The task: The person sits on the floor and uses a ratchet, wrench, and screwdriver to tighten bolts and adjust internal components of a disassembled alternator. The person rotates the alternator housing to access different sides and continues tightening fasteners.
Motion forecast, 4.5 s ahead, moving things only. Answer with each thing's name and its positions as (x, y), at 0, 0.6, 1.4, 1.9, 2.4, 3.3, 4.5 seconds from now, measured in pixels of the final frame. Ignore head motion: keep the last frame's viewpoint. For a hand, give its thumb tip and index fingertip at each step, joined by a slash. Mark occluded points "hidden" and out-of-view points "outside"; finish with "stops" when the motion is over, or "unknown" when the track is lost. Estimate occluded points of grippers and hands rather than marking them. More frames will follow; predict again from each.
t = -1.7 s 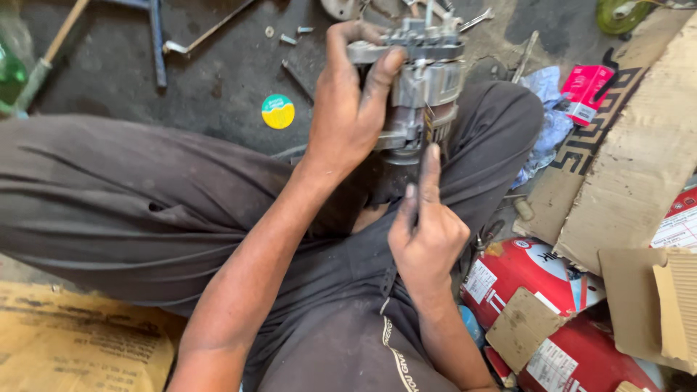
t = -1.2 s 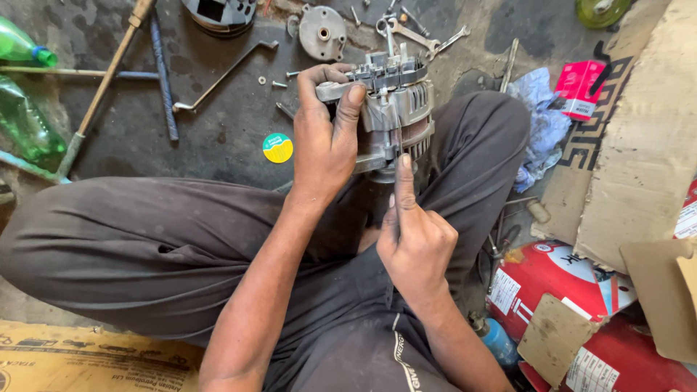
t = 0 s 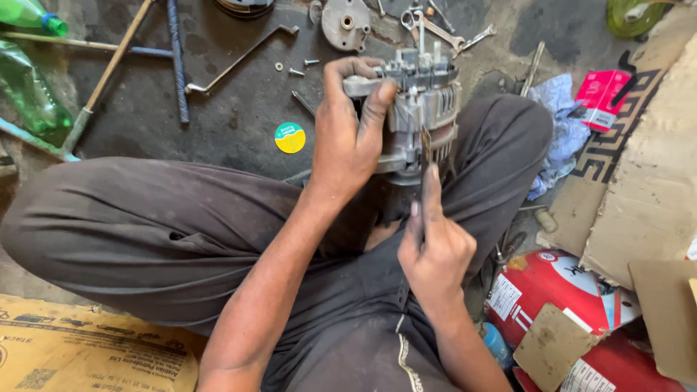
silver alternator: (416, 114) (418, 115) (397, 131) (415, 150) (431, 146) (451, 126) (435, 125)
long flat metal file: (419, 212) (428, 205) (539, 212) (533, 220) stops
small open-ended wrench: (476, 39) (476, 39) (476, 39) (476, 39) (476, 39) (467, 53) (423, 203)
left hand: (391, 87)/(366, 71) (391, 86)/(367, 70) (383, 106)/(378, 82) (436, 198)/(402, 120) (440, 182)/(411, 133) (450, 181)/(470, 81) (415, 198)/(426, 107)
right hand: (420, 194)/(437, 153) (426, 211)/(440, 166) (527, 205)/(542, 182) (476, 181)/(469, 137) (511, 135)/(474, 94) (470, 55)/(466, 36) (428, 202)/(406, 201)

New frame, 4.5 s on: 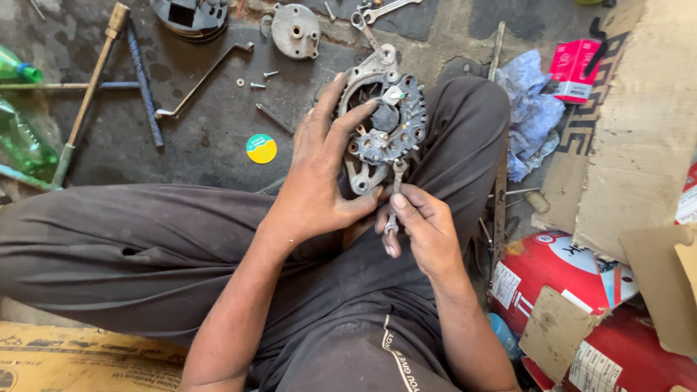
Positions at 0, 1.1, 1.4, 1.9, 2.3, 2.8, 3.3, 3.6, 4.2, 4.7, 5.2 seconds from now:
small open-ended wrench: (395, 198) (415, 209) (397, 201) (437, 176) (423, 203) (385, 208) (388, 208) (437, 172) (390, 208) (383, 207) (406, 202)
left hand: (377, 193)/(369, 103) (370, 197)/(370, 108) (371, 198)/(370, 108) (368, 199)/(374, 111) (370, 199)/(373, 109) (368, 203)/(373, 108) (359, 205)/(374, 109) (362, 203)/(374, 109) (362, 202)/(372, 110) (366, 206)/(374, 110) (359, 204)/(374, 112)
right hand: (399, 197)/(380, 198) (418, 198)/(409, 197) (399, 191)/(387, 192) (419, 174)/(407, 169) (419, 198)/(411, 197) (392, 191)/(380, 189) (395, 181)/(386, 186) (428, 177)/(427, 176) (405, 186)/(394, 186) (399, 183)/(383, 185) (411, 178)/(406, 186)

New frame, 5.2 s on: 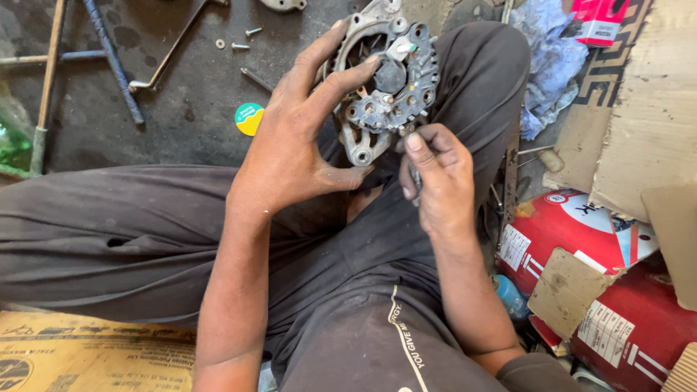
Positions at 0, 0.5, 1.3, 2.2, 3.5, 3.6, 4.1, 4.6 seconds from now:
silver alternator: (387, 78) (387, 83) (380, 71) (378, 71) (358, 60) (359, 58) (343, 61) (345, 60)
long flat metal file: (511, 176) (511, 176) (511, 176) (511, 176) (511, 176) (511, 176) (656, 94) hidden
small open-ended wrench: (413, 167) (441, 133) (498, 135) (438, 124) (386, 247) stops
left hand: (360, 172)/(374, 63) (361, 175)/(372, 66) (384, 121)/(358, 43) (391, 88)/outside (377, 103)/outside (369, 111)/outside (356, 114)/(310, 11) (362, 103)/(318, 16)
right hand: (417, 140)/(411, 149) (427, 134)/(416, 138) (495, 137)/(485, 131) (413, 116)/(405, 116) (461, 177)/(516, 133) (459, 168)/(513, 129) (538, 93)/(575, 81) (479, 68)/(514, 33)

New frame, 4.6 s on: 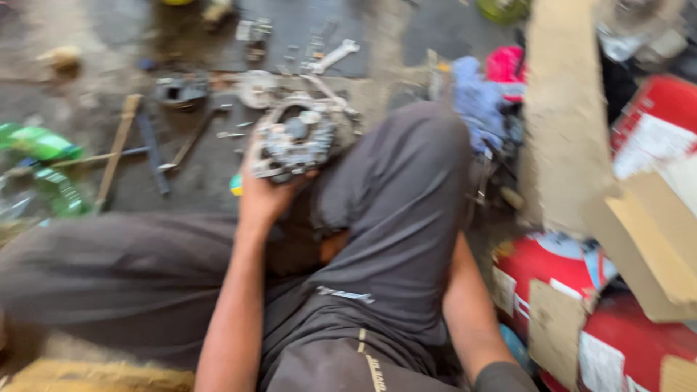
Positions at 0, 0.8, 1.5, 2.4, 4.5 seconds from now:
silver alternator: (298, 137) (310, 132) (312, 131) (316, 132) (321, 142)
long red-handled screwdriver: hidden (555, 170) (476, 204) (460, 189) (491, 262)
blue cloth rag: (477, 103) (565, 62) (351, 76) stops
left hand: (317, 166)/(276, 113) (331, 170)/(253, 119) (341, 176)/(278, 129) (337, 170)/(281, 125) (330, 189)/(315, 180)
right hand: (415, 134)/(438, 107) (516, 155)/(529, 137) (549, 251)/(579, 243) (585, 223)/(580, 220) (676, 268)/(646, 260)

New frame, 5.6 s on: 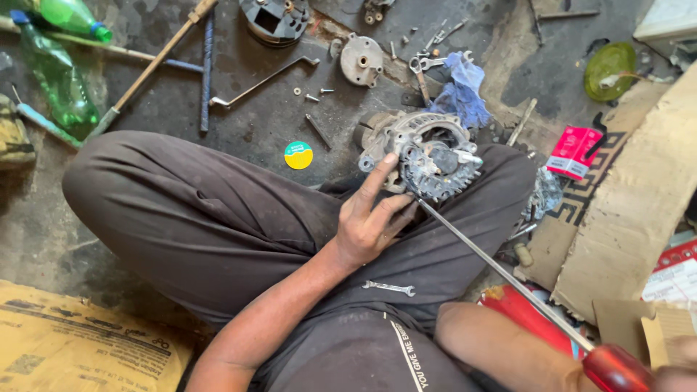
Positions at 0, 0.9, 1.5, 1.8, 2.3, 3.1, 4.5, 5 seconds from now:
long red-handled screwdriver: (561, 323) (574, 280) (576, 270) (572, 285) (580, 285) (578, 304) (580, 317) (556, 307)
left hand: (412, 204)/(402, 195) (402, 194)/(455, 126) (428, 186)/(461, 144) (425, 177)/(464, 152) (429, 184)/(461, 156) (420, 189)/(456, 166) (422, 192)/(453, 167) (423, 195)/(457, 157)
right hand: outside outside/(675, 353) outside/(668, 365) outside/(660, 377) outside/(658, 388) outside outside outside

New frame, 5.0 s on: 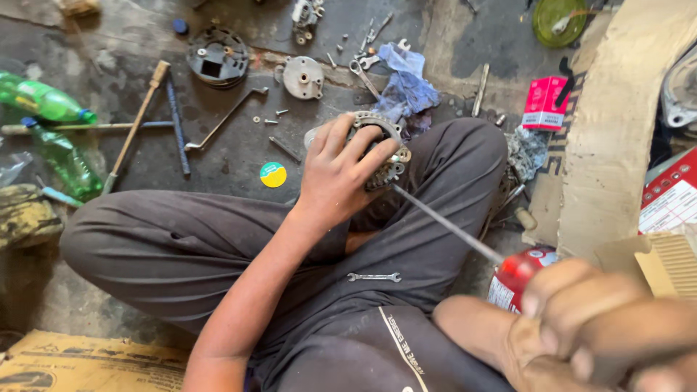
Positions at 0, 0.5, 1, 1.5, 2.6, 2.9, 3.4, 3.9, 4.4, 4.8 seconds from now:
long red-handled screwdriver: (495, 258) (499, 227) (469, 251) (478, 247) (504, 243) (483, 223) (480, 255) (497, 242) (493, 249) (492, 232)
right hand: (629, 383)/(597, 362) (625, 343)/(633, 317) (605, 379)/(572, 341) (554, 346)/(570, 345) (579, 350)/(603, 349) (570, 338)/(605, 325) (594, 391)/(606, 341) (606, 373)/(575, 357) (612, 382)/(571, 369) (618, 371)/(572, 357)

